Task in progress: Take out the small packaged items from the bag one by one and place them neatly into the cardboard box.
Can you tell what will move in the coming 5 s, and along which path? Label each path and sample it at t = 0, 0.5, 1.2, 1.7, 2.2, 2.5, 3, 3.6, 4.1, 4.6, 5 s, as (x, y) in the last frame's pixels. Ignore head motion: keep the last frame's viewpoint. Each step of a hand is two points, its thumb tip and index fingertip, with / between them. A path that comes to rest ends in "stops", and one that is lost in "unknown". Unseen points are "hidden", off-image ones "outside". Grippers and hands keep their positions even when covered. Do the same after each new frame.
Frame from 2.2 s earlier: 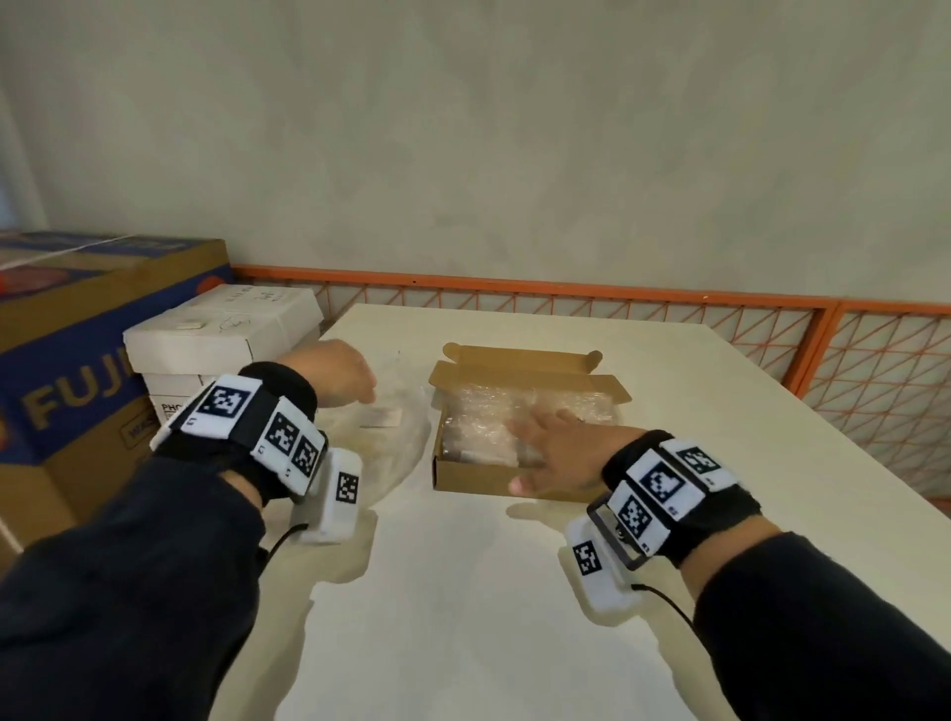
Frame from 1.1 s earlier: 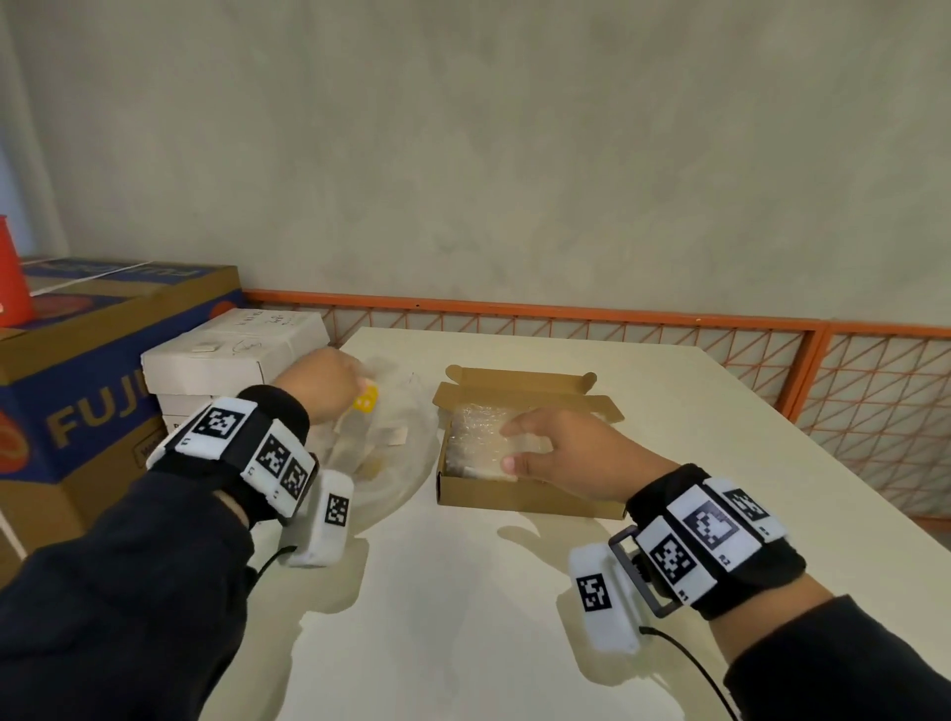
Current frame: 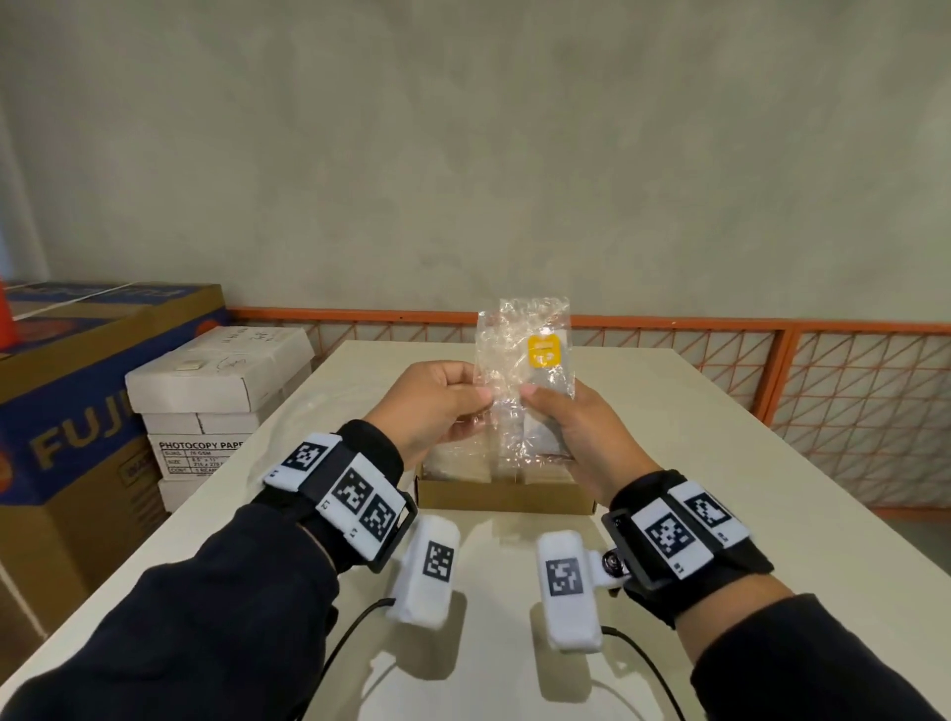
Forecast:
bunch of clear packets, mostly white-labelled: (528, 375) (622, 375) (612, 382) (578, 389) (584, 391) (547, 392) (462, 387) (407, 363) (441, 367) (512, 392) (584, 372)
clear packet with white label: hidden (489, 415) (521, 442) (526, 453) hidden hidden hidden hidden hidden hidden hidden
clear packet with yellow label: hidden hidden hidden hidden hidden hidden (546, 359) (501, 473) (501, 473) hidden hidden
left hand: (490, 393)/(496, 392) (470, 399)/(484, 399) (492, 442)/(510, 434) (493, 452)/(514, 449) (541, 464)/(546, 423) (546, 424)/(546, 406) (473, 421)/(479, 403) (420, 393)/(417, 360) (449, 400)/(449, 379) (496, 394)/(499, 401) (492, 395)/(491, 394)
right hand: (513, 384)/(515, 375) (608, 379)/(606, 376) (603, 388)/(600, 385) (572, 394)/(585, 387) (582, 396)/(591, 390) (550, 382)/(548, 377) (543, 382)/(536, 387) (536, 446)/(520, 428) (487, 438)/(496, 393) (529, 401)/(539, 406) (591, 385)/(610, 394)

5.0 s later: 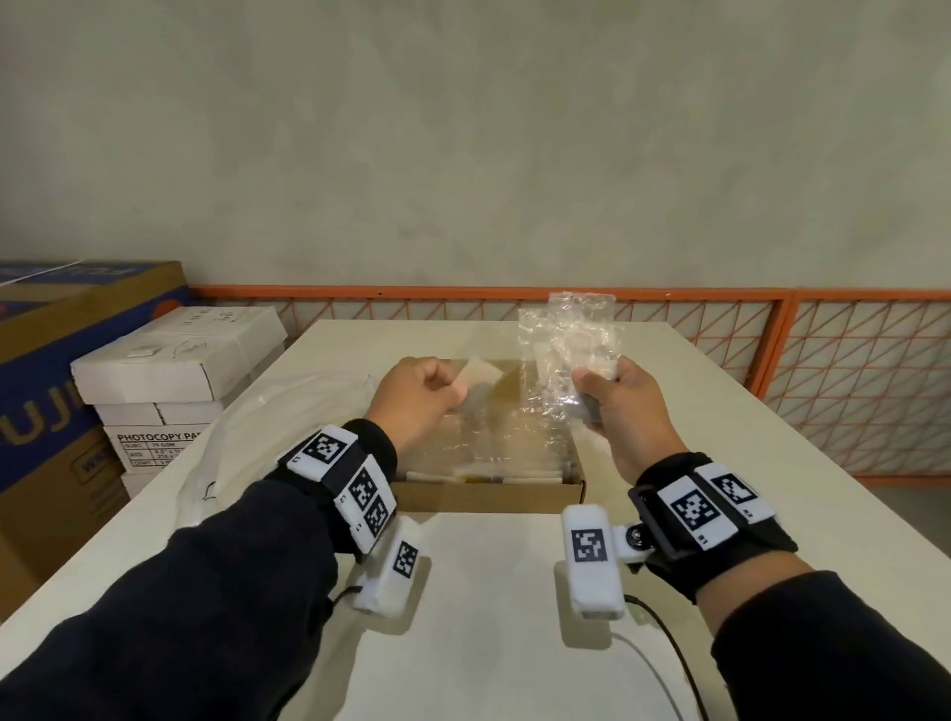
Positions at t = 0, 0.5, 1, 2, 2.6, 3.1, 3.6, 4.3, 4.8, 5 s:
bunch of clear packets, mostly white-labelled: (569, 357) (594, 355) (583, 353) (422, 336) (408, 333) (420, 334) (440, 342) (569, 337) (557, 349) (539, 354)
clear packet with white label: (478, 384) (495, 418) (498, 422) hidden hidden hidden hidden hidden hidden hidden
clear packet with white label: hidden hidden hidden (499, 363) (481, 394) (491, 417) hidden hidden hidden hidden
left hand: (465, 385)/(463, 383) (468, 403)/(480, 405) (476, 416)/(487, 399) (417, 357)/(421, 356) (397, 354)/(411, 343) (406, 358)/(420, 351) (424, 365)/(435, 368) (462, 401)/(475, 404) (460, 430)/(486, 428) (459, 432)/(489, 426)
right hand: (577, 372)/(598, 382) (601, 370)/(612, 377) (592, 366)/(600, 372) (502, 362)/(501, 375) (501, 396)/(481, 381) (512, 422)/(492, 414) (451, 407)/(471, 378) (577, 355)/(585, 370) (567, 365)/(568, 378) (561, 365)/(563, 375)

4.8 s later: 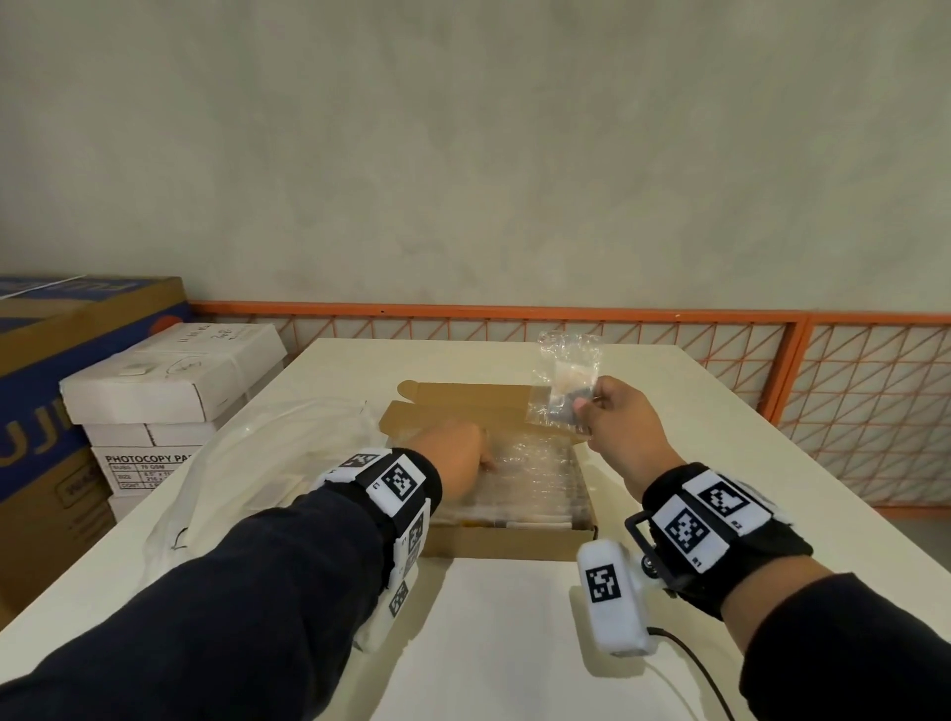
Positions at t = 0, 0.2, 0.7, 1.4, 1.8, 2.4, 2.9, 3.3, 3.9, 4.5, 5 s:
bunch of clear packets, mostly white-labelled: (566, 379) (547, 385) (492, 441) hidden hidden hidden hidden hidden hidden hidden hidden
bunch of clear yellow-labelled packets: hidden hidden hidden hidden (313, 493) (364, 369) (450, 389) (429, 361) (386, 353) (391, 360) (379, 342)
clear packet with white label: hidden hidden hidden hidden hidden hidden hidden (524, 415) (489, 449) hidden hidden
left hand: (460, 464)/(489, 461) (460, 467)/(493, 459) (462, 459)/(476, 464) (331, 528)/(294, 485) (312, 479)/(286, 481) (354, 369)/(366, 382) (443, 376)/(454, 373) (419, 365)/(434, 366) (372, 353)/(386, 355) (376, 353)/(383, 357) (381, 366)/(387, 362)
right hand: (577, 396)/(578, 411) (571, 396)/(573, 408) (519, 434)/(502, 433) (445, 498)/(470, 446) (446, 495)/(467, 447) (423, 450)/(447, 396) (454, 458)/(448, 442) (508, 422)/(496, 411) (504, 453)/(496, 449) (427, 510)/(457, 443) (490, 420)/(478, 429)

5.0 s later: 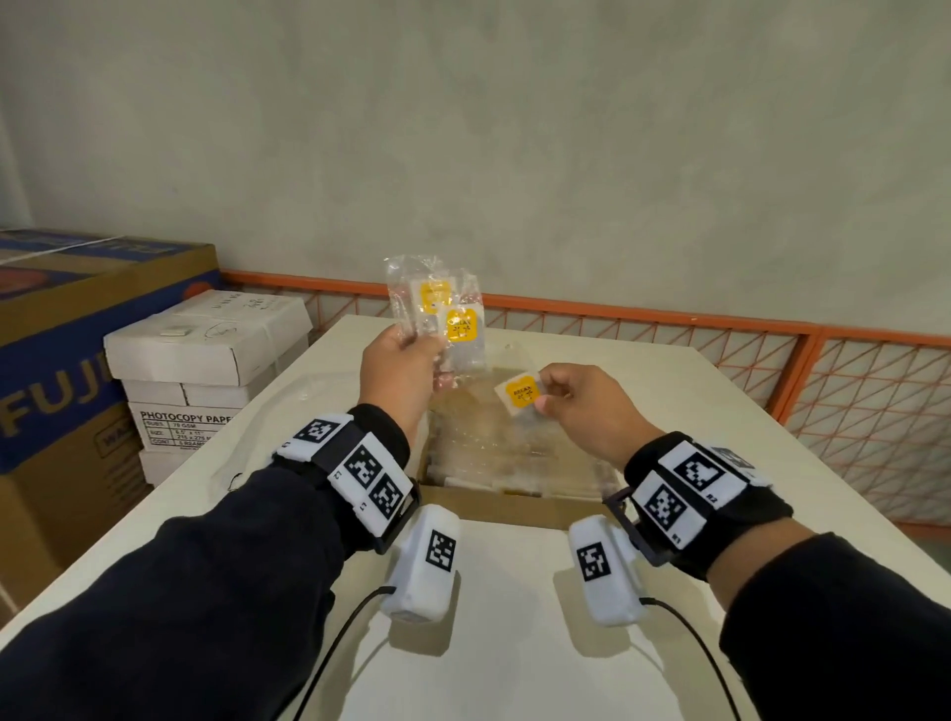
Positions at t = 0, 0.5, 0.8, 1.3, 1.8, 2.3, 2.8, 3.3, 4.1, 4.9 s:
bunch of clear yellow-labelled packets: (441, 317) (443, 323) (462, 332) (489, 346) (567, 354) (643, 352) (610, 364) (542, 368) hidden hidden
clear packet with yellow label: (519, 394) (513, 449) hidden hidden hidden hidden hidden hidden hidden hidden
clear packet with yellow label: hidden hidden hidden hidden (542, 347) (537, 401) hidden hidden hidden hidden
left hand: (440, 340)/(449, 335) (439, 341)/(443, 343) (453, 353)/(455, 358) (477, 365)/(481, 368) (510, 363)/(534, 367) (506, 378)/(521, 386) (517, 403)/(514, 386) (513, 411)/(499, 391) (377, 495)/(359, 449) (357, 460)/(358, 426)
right hand: (535, 398)/(527, 403) (521, 448)/(519, 410) (494, 488)/(506, 431) (492, 487)/(502, 431) (589, 374)/(586, 368) (657, 368)/(638, 370) (632, 378)/(619, 377) (572, 371)/(568, 381) (486, 447)/(500, 411) (507, 462)/(511, 425)

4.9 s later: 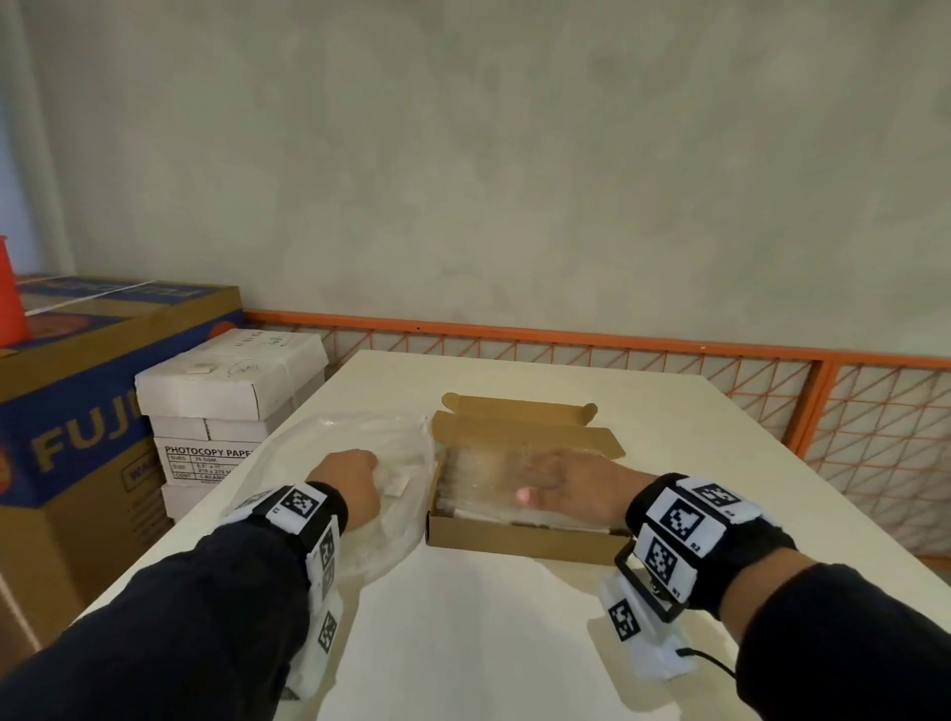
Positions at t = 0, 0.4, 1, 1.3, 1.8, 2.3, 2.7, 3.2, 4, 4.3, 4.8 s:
clear packet with white label: hidden hidden (560, 438) (566, 401) (522, 450) hidden hidden hidden hidden hidden hidden
clear packet with yellow label: (394, 483) (421, 395) (473, 357) (501, 377) (481, 393) (492, 394) (499, 399) (551, 364) (535, 440) (546, 448) hidden
left hand: (370, 492)/(371, 458) (414, 432)/(423, 412) (464, 398)/(469, 364) (476, 409)/(489, 399) (461, 416)/(465, 411) (466, 416)/(472, 411) (476, 424)/(494, 421) (433, 422)/(440, 432) (399, 490)/(378, 461) (400, 498)/(396, 478) (376, 437)/(372, 433)
right hand: (513, 492)/(517, 456) (514, 464)/(509, 445) (571, 446)/(547, 437) (596, 404)/(581, 394) (551, 437)/(527, 440) (529, 448)/(532, 408) (494, 451)/(496, 441) (563, 387)/(549, 388) (560, 414)/(518, 417) (564, 424)/(526, 430) (507, 492)/(521, 452)

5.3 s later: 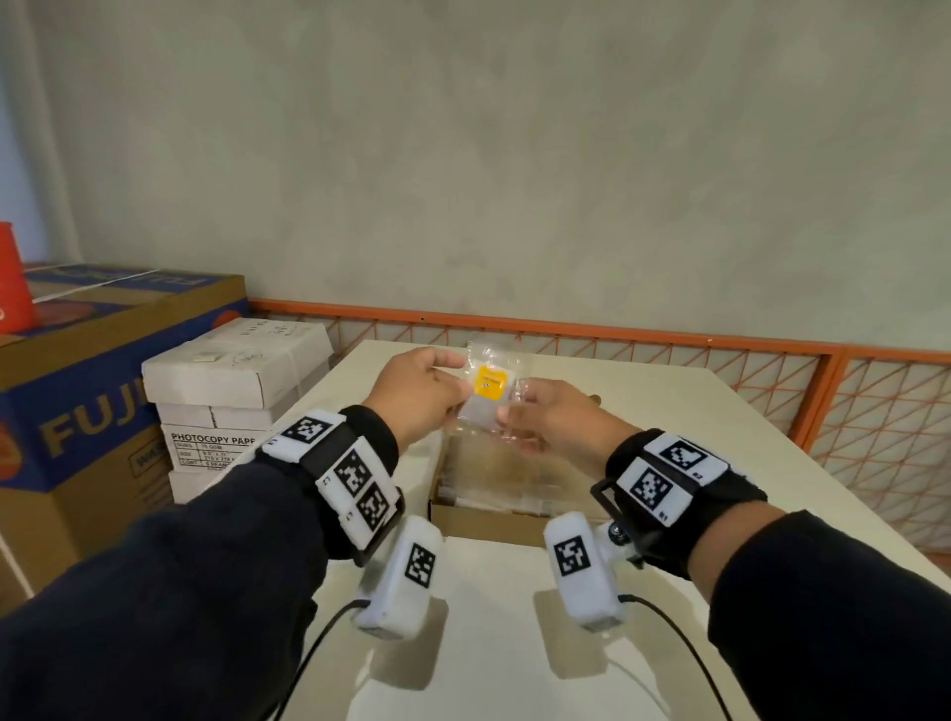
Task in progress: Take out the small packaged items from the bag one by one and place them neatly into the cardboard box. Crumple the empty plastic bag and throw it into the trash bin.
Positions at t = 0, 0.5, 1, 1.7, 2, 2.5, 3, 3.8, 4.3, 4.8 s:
large clear plastic bag: (344, 461) (347, 484) (329, 453) (454, 399) (450, 342) (428, 338) (416, 339) (446, 356) (517, 381) (620, 502)
clear packet with yellow label: (489, 388) (535, 426) (518, 455) hidden hidden hidden hidden hidden hidden hidden
left hand: (464, 386)/(465, 363) (323, 435)/(319, 423) (276, 436)/(273, 380) (409, 412)/(377, 350) (399, 375)/(357, 318) (383, 372)/(342, 317) (372, 371)/(333, 315) (402, 383)/(369, 327) (438, 384)/(431, 305) (456, 401)/(445, 419)
right hand: (490, 415)/(489, 411) (577, 418)/(554, 424) (580, 449)/(548, 445) (508, 488)/(525, 439) (488, 482)/(521, 434) (465, 463)/(496, 428) (513, 548)/(492, 437) (550, 530)/(518, 424) (598, 358)/(639, 312) (634, 403)/(641, 403)

